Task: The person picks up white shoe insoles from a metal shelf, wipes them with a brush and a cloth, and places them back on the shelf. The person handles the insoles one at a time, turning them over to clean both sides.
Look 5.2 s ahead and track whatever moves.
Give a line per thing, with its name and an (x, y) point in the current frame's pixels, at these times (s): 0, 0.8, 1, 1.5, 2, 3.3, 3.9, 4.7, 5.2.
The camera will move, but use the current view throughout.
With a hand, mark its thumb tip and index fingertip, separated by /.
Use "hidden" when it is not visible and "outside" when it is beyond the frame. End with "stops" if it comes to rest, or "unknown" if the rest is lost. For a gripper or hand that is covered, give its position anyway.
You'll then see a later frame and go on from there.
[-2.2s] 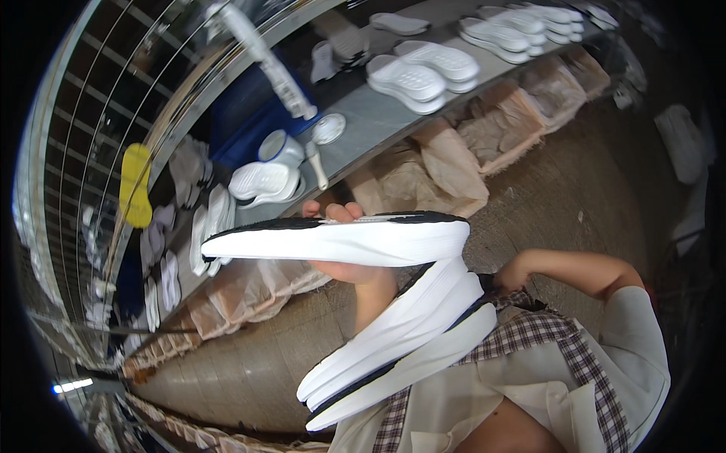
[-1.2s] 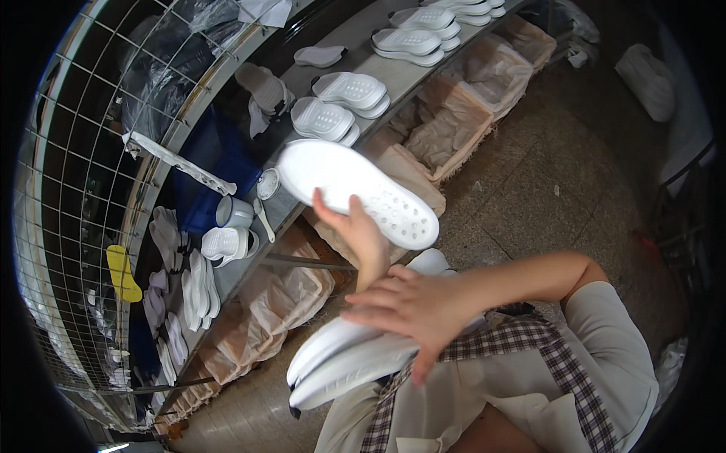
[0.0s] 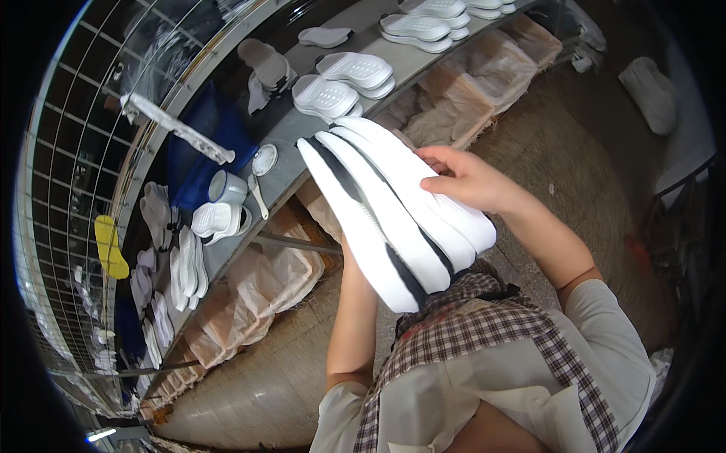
stack of white and black shoe soles: (383, 221) (347, 233) (340, 233) (340, 238) (337, 239) (392, 261) (369, 273) (324, 278) (297, 285)
left hand: (364, 200)/(384, 187) (322, 216)/(340, 191) (318, 218)/(335, 192) (318, 235)/(331, 207) (320, 231)/(329, 202) (374, 288)/(349, 237) (336, 256)/(326, 224) (275, 255)/(288, 225) (274, 266)/(288, 235)
right hand: (423, 186)/(412, 157) (419, 215)/(384, 170) (411, 239)/(385, 174) (406, 262)/(387, 192) (407, 264)/(387, 200) (389, 241)/(365, 203) (394, 245)/(367, 208) (388, 256)/(360, 221) (377, 292)/(356, 246)

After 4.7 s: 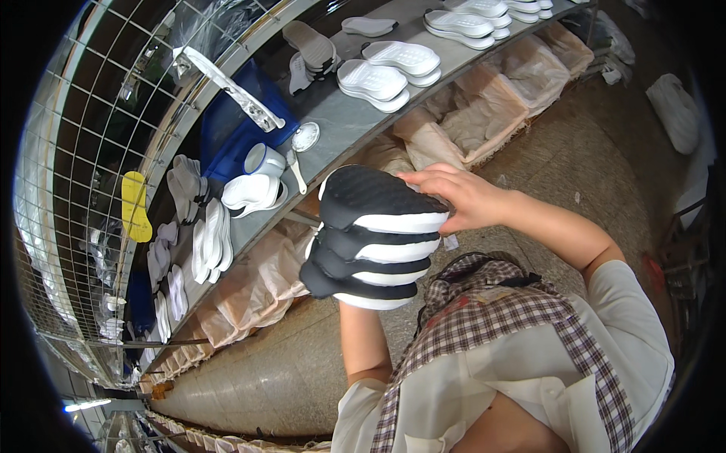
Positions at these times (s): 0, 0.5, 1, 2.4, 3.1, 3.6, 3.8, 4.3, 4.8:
stack of white and black shoe soles: (369, 249) (340, 253) (338, 251) (361, 242) (364, 234) (368, 234) (357, 236) (349, 235) (380, 229)
single white and black shoe sole: hidden hidden hidden (441, 176) (436, 175) (416, 185) (433, 167) (439, 173) (420, 192)
left hand: (318, 224)/(334, 195) (315, 236)/(333, 206) (325, 233)/(345, 203) (332, 239)/(352, 203) (337, 225)/(361, 194) (343, 220)/(365, 191) (337, 224)/(369, 187) (335, 220)/(361, 184) (353, 216)/(371, 189)
right hand: (435, 231)/(415, 190) (425, 264)/(412, 212) (419, 266)/(402, 212) (465, 153)/(442, 146) (461, 156)/(436, 148) (425, 160)/(407, 155) (445, 128)/(417, 149) (452, 129)/(419, 146) (412, 157)/(397, 163)

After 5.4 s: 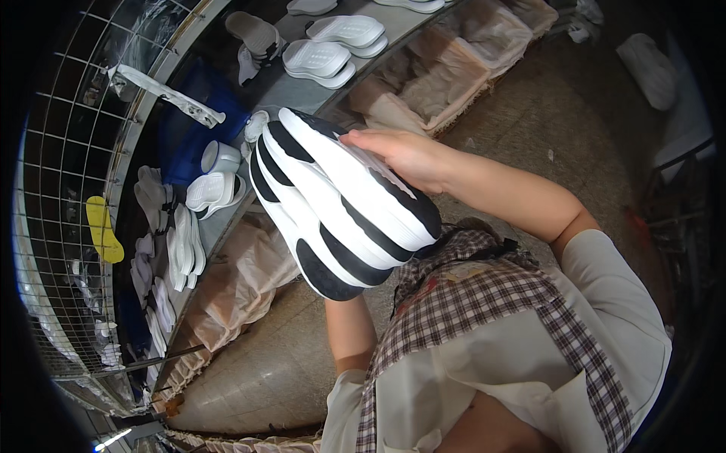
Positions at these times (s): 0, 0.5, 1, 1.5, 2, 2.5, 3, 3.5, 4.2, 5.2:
stack of white and black shoe soles: (335, 207) (329, 204) (317, 204) (312, 212) (313, 208) (346, 181) (341, 176) (346, 174) (359, 178) (371, 181)
left hand: (315, 199)/(330, 171) (309, 201)/(325, 171) (310, 200)/(326, 168) (312, 192)/(310, 168) (317, 195)/(324, 172) (325, 172)/(322, 152) unknown
right hand: (350, 132)/(331, 149) (360, 145)/(344, 141) (368, 131)/(331, 161) (333, 136)/(306, 162) (328, 154)/(307, 159) (375, 197)/(373, 130) (396, 206)/(391, 127) (401, 195)/(391, 119) (396, 121)/(376, 110) (393, 115)/(377, 118)

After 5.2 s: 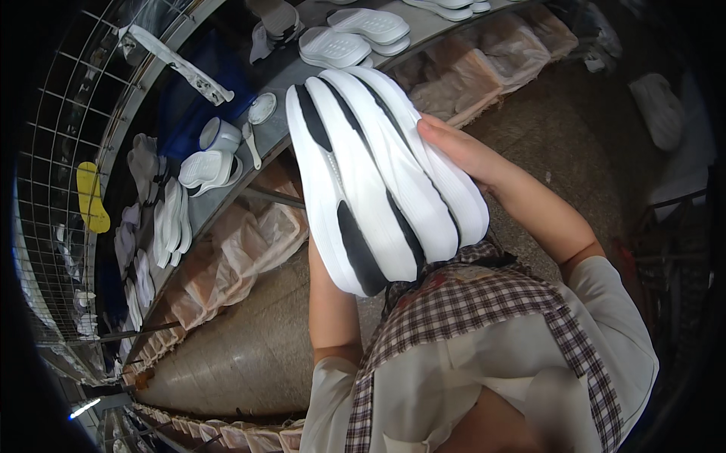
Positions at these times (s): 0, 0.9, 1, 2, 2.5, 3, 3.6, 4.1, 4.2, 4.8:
stack of white and black shoe soles: (380, 183) (380, 198) (380, 193) (442, 146) (436, 150) (430, 124) (424, 125) (427, 132) (411, 143) (311, 194)
right hand: (414, 121)/(394, 120) (412, 146)/(390, 148) (414, 141)/(386, 154) (463, 126)/(400, 149) (472, 124)/(405, 142) (471, 119)/(403, 134) (456, 120)/(385, 137) (445, 123)/(383, 138) (421, 128)/(377, 138) (339, 218)/(315, 136)

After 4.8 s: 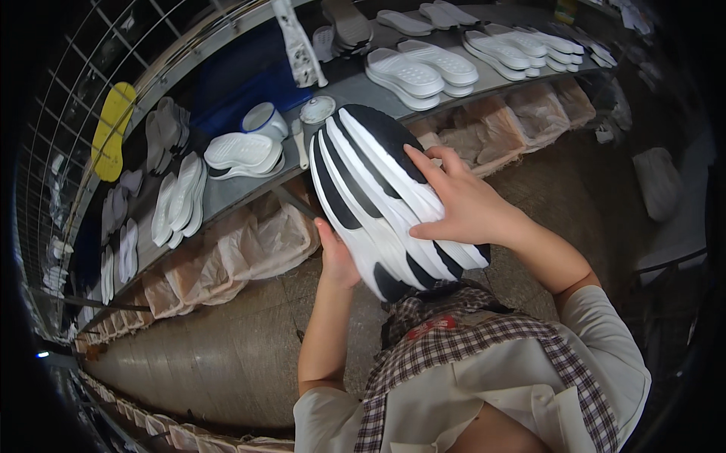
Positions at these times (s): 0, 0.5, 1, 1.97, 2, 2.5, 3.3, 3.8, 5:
stack of white and black shoe soles: (386, 204) (363, 225) (354, 230) (350, 194) (350, 194) (345, 200) (330, 260) (327, 275) (322, 264)
small white brush: (299, 143) (299, 143) (299, 143) (299, 143) (299, 143) (299, 143) (317, 116) (263, 104) (346, 204)
white shoe sole: (438, 61) (438, 61) (438, 61) (446, 49) stops
left hand: (319, 215)/(359, 194) (315, 245)/(338, 209) (303, 244)/(327, 206) (311, 216)/(319, 186) (310, 215)/(319, 185) (303, 216)/(312, 190) (291, 277)/(293, 264) (288, 288)/(290, 273) (283, 280)/(283, 255)
right hand: (419, 232)/(414, 148) (382, 220)/(374, 173) (409, 300)/(412, 234) (482, 45)/(464, 55) (483, 45)/(466, 56) (474, 63)/(480, 76) (319, 122)/(326, 124) (272, 96)/(275, 94) (373, 187)/(363, 186)

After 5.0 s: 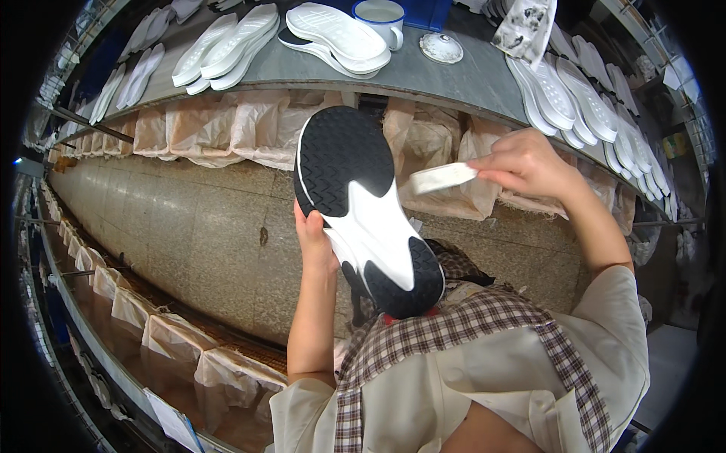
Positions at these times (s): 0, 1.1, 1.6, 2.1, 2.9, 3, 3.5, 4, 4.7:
stack of white and black shoe soles: (365, 215) (372, 213) (373, 210) (371, 206) (360, 193) (360, 180) (405, 153) (442, 157) (459, 150)
small white brush: (442, 178) (441, 217) (468, 173) (468, 101) (428, 60) stops
left hand: (316, 212)/(321, 174) (328, 210)/(329, 173) (327, 207)/(329, 174) (327, 201)/(326, 172) (307, 191)/(306, 169) (306, 185)/(305, 158) (344, 135)/(369, 116) (384, 140)/(381, 118) (439, 180)/(393, 121)
right hand: (478, 180)/(469, 171) (483, 218)/(475, 204) (496, 197)/(493, 178) (485, 120)/(482, 117) (429, 209)/(436, 153) (425, 259)/(442, 183) (452, 269)/(518, 184) (467, 259)/(520, 208) (468, 260)/(514, 218)

